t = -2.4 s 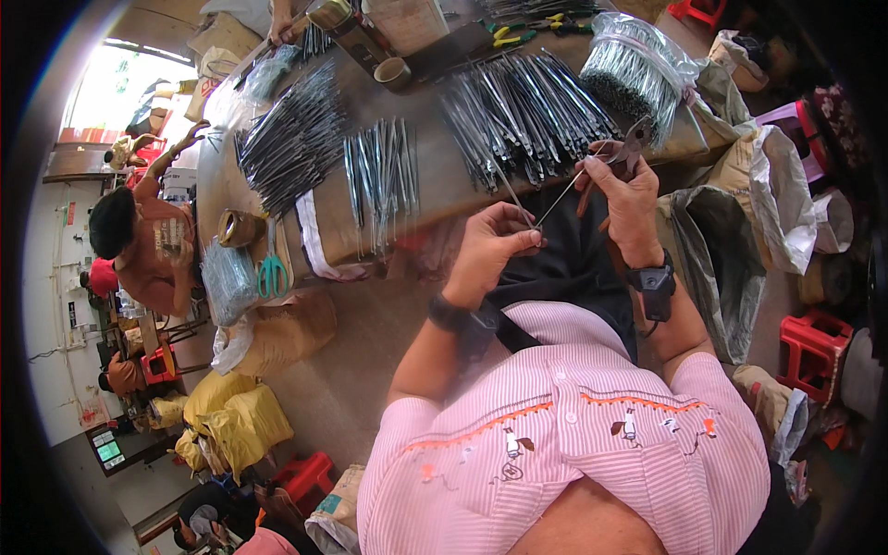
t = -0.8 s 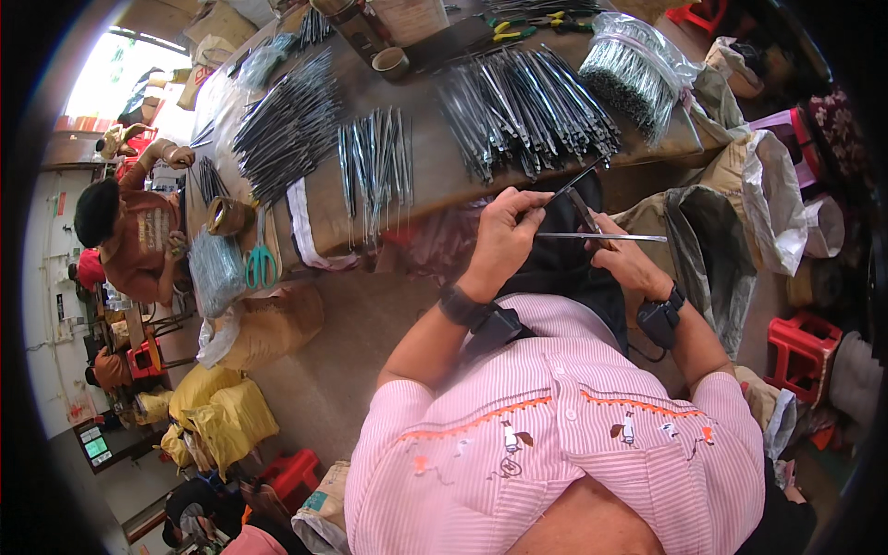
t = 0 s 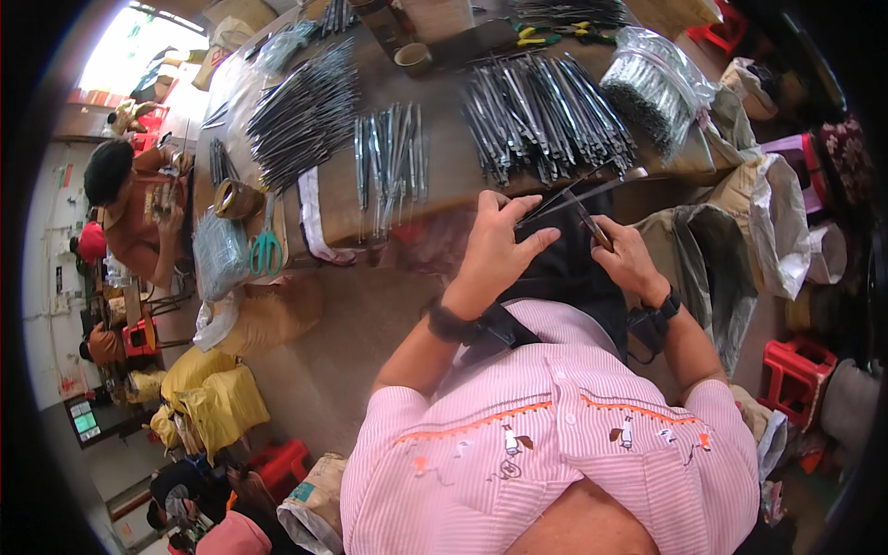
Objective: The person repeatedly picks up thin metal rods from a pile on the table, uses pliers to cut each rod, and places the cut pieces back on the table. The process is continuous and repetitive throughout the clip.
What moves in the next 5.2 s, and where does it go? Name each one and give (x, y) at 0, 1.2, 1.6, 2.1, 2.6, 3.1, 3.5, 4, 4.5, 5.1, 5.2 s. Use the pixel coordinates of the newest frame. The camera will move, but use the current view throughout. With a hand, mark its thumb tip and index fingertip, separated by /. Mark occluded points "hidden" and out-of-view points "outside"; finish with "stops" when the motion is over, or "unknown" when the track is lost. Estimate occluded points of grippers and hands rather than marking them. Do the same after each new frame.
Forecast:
brown-handled pliers: (591, 225) (586, 223) (642, 226) (699, 197) (697, 137) (698, 150) (689, 148) (635, 178) (617, 188) (625, 188) (624, 186)
flat metal rod: hidden hidden (456, 138) (462, 155) (498, 169) (493, 169) (513, 166) (539, 183) (532, 186) (564, 198) (567, 197)
thin metal wire: hidden hidden hidden hidden hidden hidden (674, 149) (587, 199) (579, 207) (585, 221) (583, 219)
left hand: (543, 220)/(536, 202) (475, 150)/(457, 143) (456, 166)/(446, 159) (463, 190)/(469, 179) (492, 203)/(498, 188) (489, 214)/(495, 195) (511, 227)/(513, 215) (553, 231)/(550, 217) (555, 228)/(549, 216) (572, 259)/(576, 241) (576, 249)/(578, 234)
right hand: (597, 247)/(588, 226) (591, 256)/(570, 226) (638, 249)/(624, 225) (701, 197)/(689, 185) (677, 146)/(683, 146) (699, 136)/(690, 134) (682, 141)/(676, 142) (608, 185)/(610, 177) (586, 201)/(592, 183) (600, 195)/(596, 186) (599, 193)/(597, 186)

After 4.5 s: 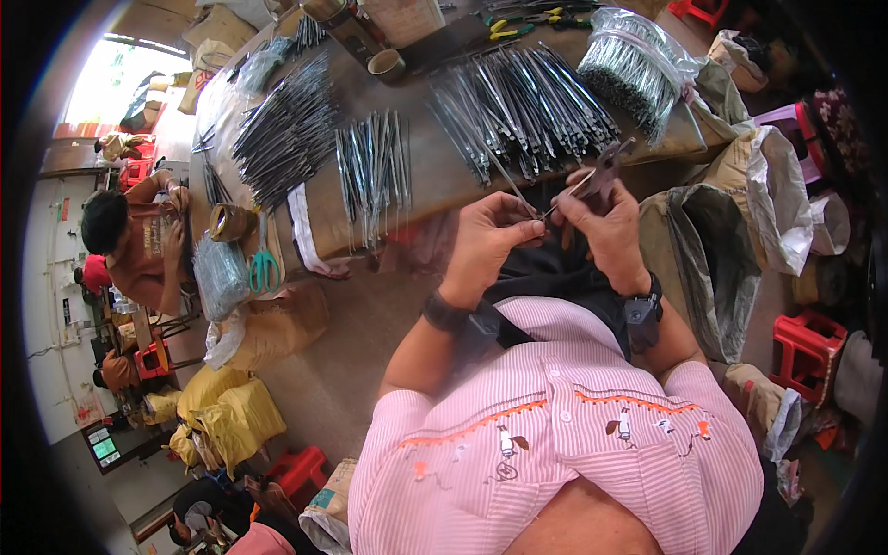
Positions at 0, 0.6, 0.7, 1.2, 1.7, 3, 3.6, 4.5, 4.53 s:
brown-handled pliers: (598, 179) (608, 177) (607, 175) (604, 182) (611, 177) (593, 187) (608, 178) (606, 233) (603, 230)
flat metal rod: (511, 185) (545, 194) (547, 193) (558, 238) (549, 185) (543, 186) (558, 198) (624, 269) (624, 269)
thin metal wire: (561, 203) (569, 215) (567, 214) (571, 210) (577, 208) (563, 208) (576, 209) (608, 199) (608, 199)
left hand: (538, 225)/(531, 213) (558, 256)/(562, 236) (560, 245)/(562, 230) (559, 224)/(553, 221) (561, 229)/(565, 229) (544, 227)/(556, 213) (559, 234)/(570, 232) (562, 235)/(571, 222) (562, 235)/(571, 222)
right hand: (567, 195)/(572, 176) (583, 187)/(579, 177) (581, 185)/(580, 178) (576, 197)/(577, 185) (594, 180)/(592, 170) (577, 184)/(574, 179) (593, 181)/(585, 171) (608, 279)/(588, 236) (606, 279)/(586, 233)

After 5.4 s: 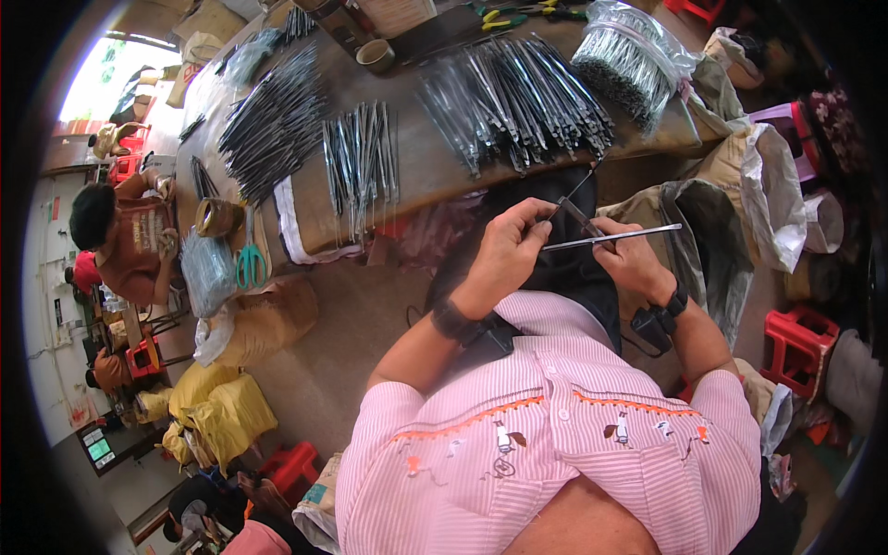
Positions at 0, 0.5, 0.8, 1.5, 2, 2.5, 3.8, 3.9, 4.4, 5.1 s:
brown-handled pliers: (586, 223) (554, 205) (566, 206) (556, 213) (601, 218) (679, 172) (670, 122) (674, 123) (682, 145) (650, 161)
flat metal rod: (610, 237) (515, 190) (359, 143) hidden hidden hidden hidden hidden hidden hidden
thin metal wire: (572, 191) (516, 178) hidden hidden hidden hidden hidden hidden hidden hidden
flat metal rod: hidden hidden hidden hidden (424, 121) (422, 142) (450, 172) (448, 170) (443, 179) (496, 174)
thin metal wire: hidden hidden hidden hidden hidden hidden hidden hidden (677, 132) (627, 171)
left hand: (548, 229)/(555, 218) (492, 219)/(492, 206) (359, 193)/(357, 189) (419, 151)/(403, 147) (435, 158)/(423, 150) (422, 185)/(428, 169) (449, 213)/(454, 199) (448, 214)/(452, 198) (445, 227)/(448, 210) (498, 229)/(500, 214)
right hand: (601, 247)/(594, 236) (568, 235)/(555, 213) (573, 235)/(552, 211) (563, 248)/(538, 222) (603, 244)/(585, 221) (682, 171)/(669, 161) (651, 131)/(650, 140) (655, 130)/(652, 138) (684, 128)/(677, 129) (637, 158)/(635, 153)

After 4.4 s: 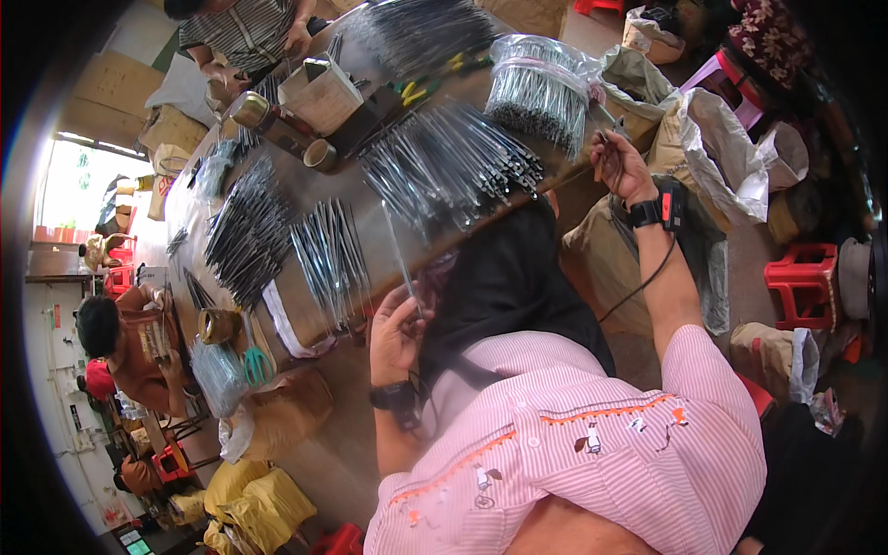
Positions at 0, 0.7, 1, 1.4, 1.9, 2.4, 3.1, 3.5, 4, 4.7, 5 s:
brown-handled pliers: (612, 150) (577, 181) (543, 195) (521, 210) (525, 212) (518, 223) (529, 221) (529, 216) (559, 255) (536, 270) (524, 269)
flat metal rod: (401, 257) (442, 241) (450, 237) (439, 239) (470, 247) (452, 289) (435, 264) (445, 265) (537, 296) (548, 300) (546, 292)
thin metal wire: (604, 139) (558, 198) (503, 239) (491, 248) (498, 248) (499, 258) (505, 256) (506, 256) (509, 253) (512, 239) (511, 236)
left hand: (412, 299)/(413, 282) (456, 290)/(456, 275) (480, 277)/(474, 266) (475, 270)/(467, 261) (494, 301)/(495, 279) (484, 274)/(486, 275) (495, 284)/(500, 260) (495, 285)/(499, 266) (498, 288)/(500, 273) (486, 279)/(490, 264) (486, 278)/(490, 265)
right hand: (609, 132)/(602, 136) (564, 183)/(562, 178) (517, 219)/(519, 209) (496, 234)/(497, 220) (503, 231)/(498, 220) (502, 243)/(499, 231) (513, 225)/(508, 222) (512, 222)/(505, 218) (560, 237)/(540, 246) (556, 294)/(526, 263) (552, 299)/(522, 275)

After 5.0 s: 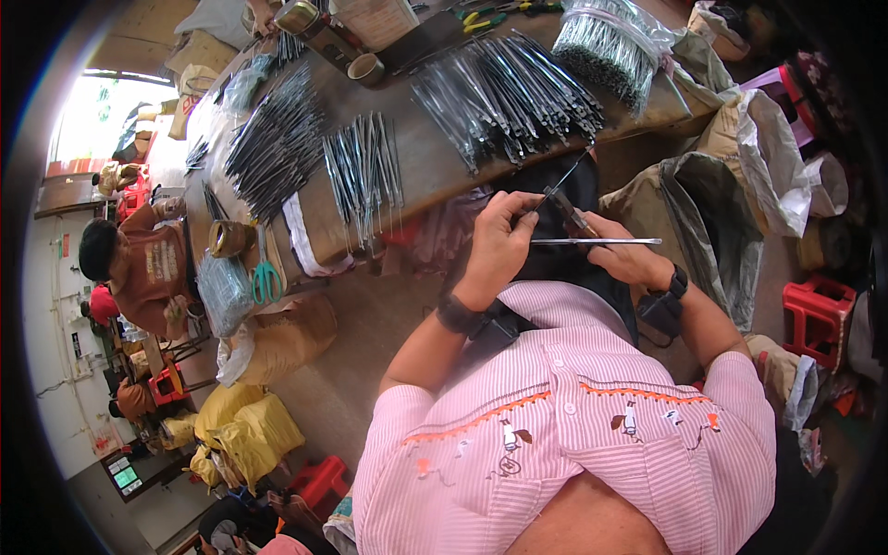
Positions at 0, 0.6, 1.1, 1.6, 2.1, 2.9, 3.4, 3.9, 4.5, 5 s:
brown-handled pliers: (572, 214) (575, 212) (554, 203) (561, 206) (582, 205) (665, 147) (669, 86) (676, 121) (660, 123) (620, 155)
flat metal rod: (594, 241) (581, 207) (396, 186) hidden hidden hidden hidden hidden hidden hidden
flat metal rod: hidden hidden hidden hidden hidden (413, 136) (451, 151) (425, 186) (489, 175) (512, 162)
thin metal wire: hidden hidden hidden hidden hidden hidden hidden (658, 97) (643, 110) (564, 186)
left hand: (533, 214)/(539, 202) (535, 216)/(532, 200) (400, 193)/(394, 188) (405, 169)/(387, 166) (453, 138)/(446, 144) (419, 158)/(430, 156) (446, 154)/(462, 152) (446, 213)/(453, 198) (491, 216)/(496, 200) (534, 211)/(530, 198)
right hand: (595, 250)/(570, 220) (592, 234)/(582, 221) (570, 236)/(548, 207) (574, 242)/(547, 211) (591, 240)/(564, 209) (670, 150)/(653, 139) (645, 91)/(652, 93) (662, 108)/(661, 106) (642, 116)/(639, 118) (585, 168)/(587, 158)

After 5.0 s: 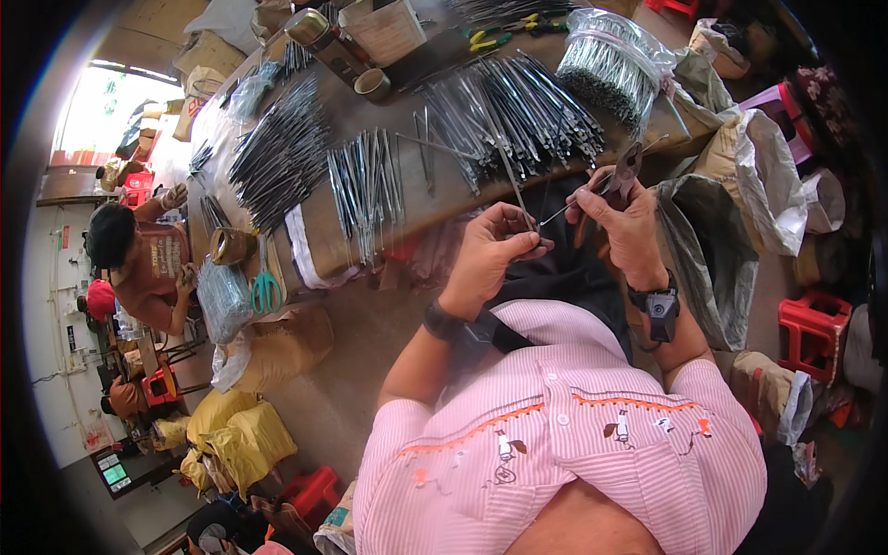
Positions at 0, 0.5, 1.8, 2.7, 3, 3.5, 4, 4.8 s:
brown-handled pliers: (619, 180) (589, 185) (595, 222) (569, 228) (568, 226) (549, 215) (561, 221) (592, 219)
flat metal rod: (513, 185) (496, 193) (556, 235) (589, 249) (572, 224) (392, 201) hidden hidden
thin metal wire: (563, 210) (547, 210) (554, 199) (561, 192) (550, 196) hidden hidden hidden
left hand: (534, 233)/(530, 221) (525, 235)/(522, 223) (534, 232)/(539, 221) (527, 228)/(534, 213) (528, 233)/(525, 213) (399, 214)/(393, 205) (408, 190)/(389, 184) (423, 203)/(433, 192)
right hand: (584, 192)/(587, 183) (558, 202)/(562, 190) (595, 206)/(573, 213) (587, 252)/(568, 224) (585, 248)/(573, 232) (561, 246)/(543, 218) (568, 252)/(546, 226) (595, 234)/(581, 225)

